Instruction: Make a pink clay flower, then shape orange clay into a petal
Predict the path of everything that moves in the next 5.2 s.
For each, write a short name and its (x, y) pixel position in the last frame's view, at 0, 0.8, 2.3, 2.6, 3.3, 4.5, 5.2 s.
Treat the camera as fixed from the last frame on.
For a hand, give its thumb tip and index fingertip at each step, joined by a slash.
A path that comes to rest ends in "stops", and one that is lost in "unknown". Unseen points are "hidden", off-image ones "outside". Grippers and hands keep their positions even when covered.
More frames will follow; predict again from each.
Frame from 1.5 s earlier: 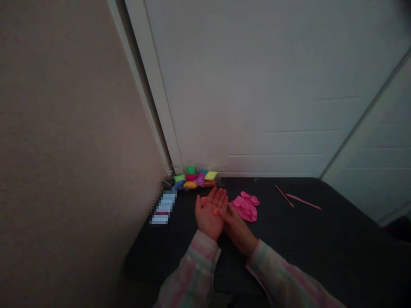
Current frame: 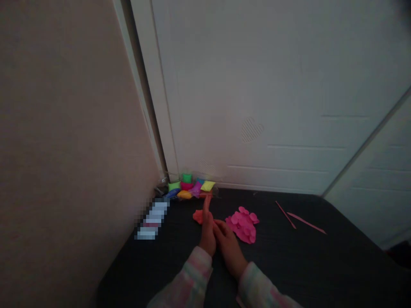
small orange clay piece: (217, 233) (236, 268) stops
left hand: (209, 209)/(210, 199) (206, 207)/(208, 200) (229, 222)/(229, 221) (231, 217)/(232, 216) (224, 207)/(225, 203) (219, 206)/(222, 209) (219, 206)/(223, 209)
right hand: (214, 225)/(211, 221) (239, 271)/(235, 263) (255, 233)/(250, 227) (269, 228)/(265, 220) (226, 232)/(221, 226) (236, 231)/(233, 234) (239, 249)/(236, 246)

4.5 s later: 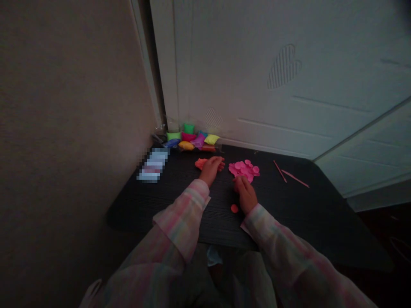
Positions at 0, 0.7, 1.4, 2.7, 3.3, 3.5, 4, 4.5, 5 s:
small orange clay piece: (234, 209) (234, 209) hidden hidden hidden hidden hidden (243, 206) (253, 193)
left hand: (221, 158)/(224, 160) (221, 158)/(224, 161) (222, 157)/(225, 161) (220, 155)/(224, 161) (220, 154)/(225, 161) (219, 153)/(224, 161) (218, 152)/(224, 161) (218, 154)/(223, 160) (245, 182)/(246, 180)
right hand: (237, 178)/(232, 182) (238, 192)/(234, 190) (223, 185)/(221, 183) (217, 187)/(224, 178) (220, 184)/(224, 173) (217, 187)/(218, 176) (218, 185)/(222, 174) (238, 176)/(240, 167) (258, 160)/(245, 162)

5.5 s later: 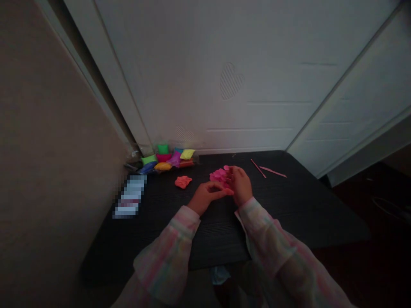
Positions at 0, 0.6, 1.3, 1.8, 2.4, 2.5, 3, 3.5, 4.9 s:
small orange clay piece: (229, 192) (217, 210) (217, 210) (217, 210) (217, 210) (217, 210) (217, 210) (217, 210) (227, 147)
left hand: (227, 194)/(226, 192) (203, 202)/(211, 201) (191, 186)/(194, 185) (191, 186)/(194, 184) (191, 185)/(194, 183) (191, 185)/(194, 182) (190, 184)/(194, 182) (191, 185)/(194, 182) (226, 144)/(227, 143)
right hand: (234, 166)/(229, 169) (224, 188)/(220, 183) (201, 194)/(197, 191) (200, 194)/(198, 190) (200, 194)/(196, 189) (202, 192)/(198, 187) (205, 190)/(203, 183) (215, 179)/(214, 176) (238, 149)/(235, 141)

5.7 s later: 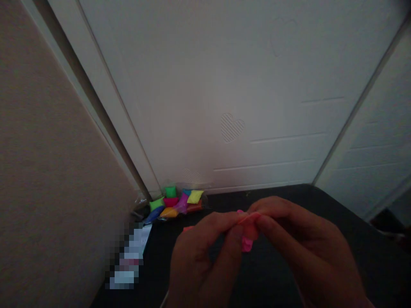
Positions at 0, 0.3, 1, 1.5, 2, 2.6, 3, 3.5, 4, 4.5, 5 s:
small orange clay piece: (250, 225) (256, 230) (254, 227) (249, 225) (244, 227) (248, 225) (255, 237) (259, 245) (256, 238) stops
left hand: (244, 229)/(253, 221) (253, 236)/(258, 236) (238, 229)/(255, 228) (242, 228)/(245, 225) (233, 220)/(234, 223) (233, 240)/(244, 227) (241, 254)/(251, 246) (247, 260)/(253, 248) (258, 260)/(254, 250) (251, 249)/(242, 233) (253, 248)/(250, 234)
right hand: (258, 225)/(252, 228) (268, 228)/(258, 237) (272, 215)/(254, 228) (253, 229)/(252, 241) (266, 235)/(261, 225) (267, 242)/(262, 232) (267, 255)/(264, 243) (267, 266)/(269, 252) (266, 246)/(274, 245) (266, 248)/(279, 239) (258, 243)/(252, 234)

